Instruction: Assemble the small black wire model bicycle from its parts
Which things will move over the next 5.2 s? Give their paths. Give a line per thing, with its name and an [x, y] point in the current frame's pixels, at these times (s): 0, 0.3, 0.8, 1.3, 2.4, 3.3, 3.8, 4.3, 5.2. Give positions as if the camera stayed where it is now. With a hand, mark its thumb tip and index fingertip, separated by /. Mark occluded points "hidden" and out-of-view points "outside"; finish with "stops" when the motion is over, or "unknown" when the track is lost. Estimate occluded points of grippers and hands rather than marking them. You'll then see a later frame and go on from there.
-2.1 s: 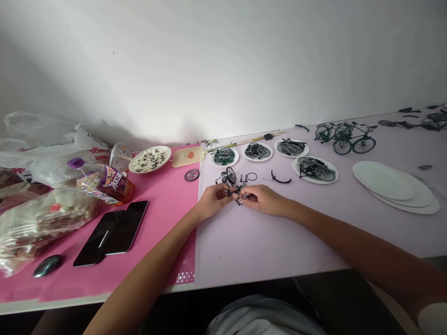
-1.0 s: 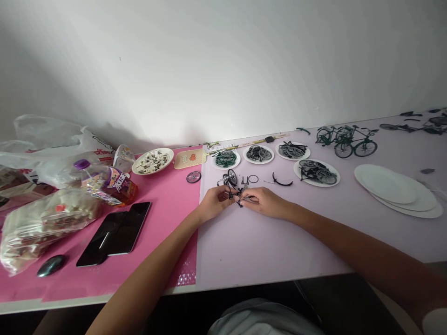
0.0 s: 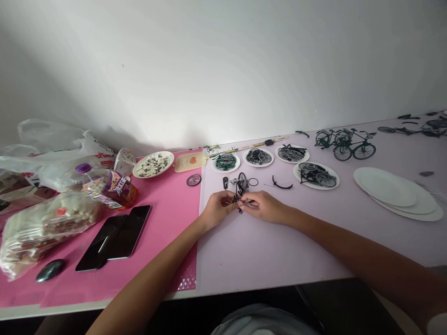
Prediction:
partly assembled black model bicycle: [240, 189] [239, 189] [236, 187] [234, 187] stops
right hand: [242, 209]/[242, 208] [241, 210]/[241, 208] [244, 208]/[241, 205] [245, 205]/[239, 202] [244, 202]/[240, 201] [243, 199]/[241, 197] [243, 199]/[242, 199] [243, 198]/[241, 197] [243, 201]/[238, 200]

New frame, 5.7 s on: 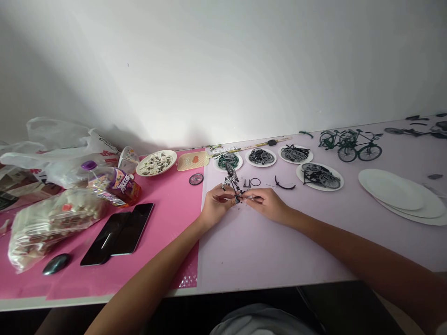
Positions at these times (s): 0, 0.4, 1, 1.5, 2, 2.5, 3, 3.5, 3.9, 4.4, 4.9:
right hand: [245, 201]/[240, 200] [246, 201]/[239, 200] [249, 193]/[248, 192] [247, 195]/[246, 196] [248, 194]/[247, 197] [247, 195]/[246, 197] [246, 195]/[247, 199] [248, 199]/[250, 198] [248, 195]/[254, 203] stops

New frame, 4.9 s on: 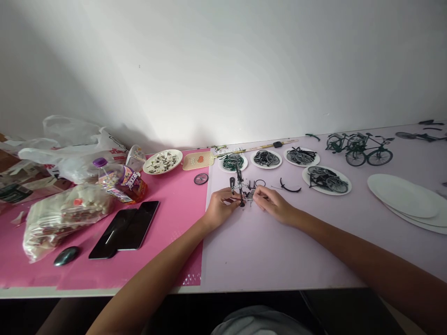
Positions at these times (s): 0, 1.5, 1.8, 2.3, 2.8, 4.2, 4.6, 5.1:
partly assembled black model bicycle: [241, 186] [236, 179] [233, 177] [237, 179] [232, 177] [232, 178] [236, 179] [243, 183]
small thin screwdriver: [261, 195] [270, 188] [266, 188] [258, 190] [268, 185] hidden hidden hidden
thin black loop part: [260, 183] [260, 183] [260, 183] [260, 183] [260, 183] [258, 182] [252, 189] hidden
left hand: [243, 201]/[245, 199] [240, 195]/[239, 191] [237, 189]/[232, 187] [241, 194]/[232, 191] [238, 189]/[225, 189] [238, 190]/[227, 190] [241, 193]/[230, 192] [248, 198]/[237, 197]
right hand: [253, 196]/[259, 204] [263, 181]/[265, 186] [258, 185]/[260, 189] [253, 192]/[254, 192] [260, 184]/[263, 186] [262, 182]/[261, 187] [256, 193]/[256, 199] [252, 194]/[253, 199]

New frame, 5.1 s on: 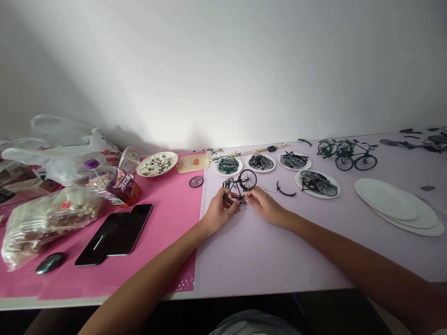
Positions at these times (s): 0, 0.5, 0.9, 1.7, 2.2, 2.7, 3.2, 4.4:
left hand: [242, 201]/[232, 200] [243, 202]/[234, 201] [242, 200]/[230, 199] [243, 201]/[232, 200] [245, 206]/[231, 201] [240, 199]/[232, 191] [238, 198]/[235, 190] [240, 202]/[238, 197]
right hand: [247, 198]/[248, 203] [247, 195]/[246, 199] [247, 195]/[249, 200] [246, 194]/[245, 198] [246, 196]/[245, 199] [249, 192]/[241, 194] [244, 201]/[240, 204] [245, 201]/[242, 206]

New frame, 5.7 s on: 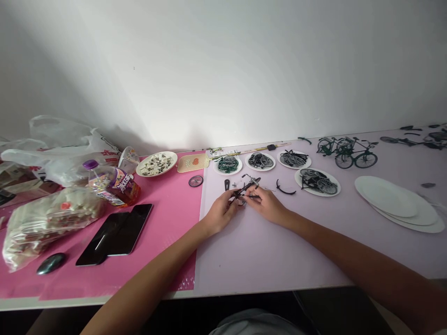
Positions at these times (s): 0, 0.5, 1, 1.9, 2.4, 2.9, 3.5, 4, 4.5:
partly assembled black model bicycle: [245, 188] [244, 186] [243, 185] [242, 186] [243, 184] [244, 178] stops
small thin screwdriver: [252, 197] [253, 196] [253, 195] [254, 195] [254, 193] [257, 190] stops
left hand: [241, 201]/[243, 192] [238, 196]/[245, 197] [240, 196]/[246, 194] [237, 194]/[244, 197] [236, 190]/[241, 192] [238, 184]/[244, 188] [239, 190]/[245, 191] stops
right hand: [246, 199]/[247, 198] [246, 198]/[248, 199] [247, 196]/[248, 197] [247, 197]/[248, 199] [248, 192]/[251, 196] [249, 189]/[253, 192] [254, 190]/[252, 187] [250, 193]/[253, 190] [251, 189]/[258, 196]

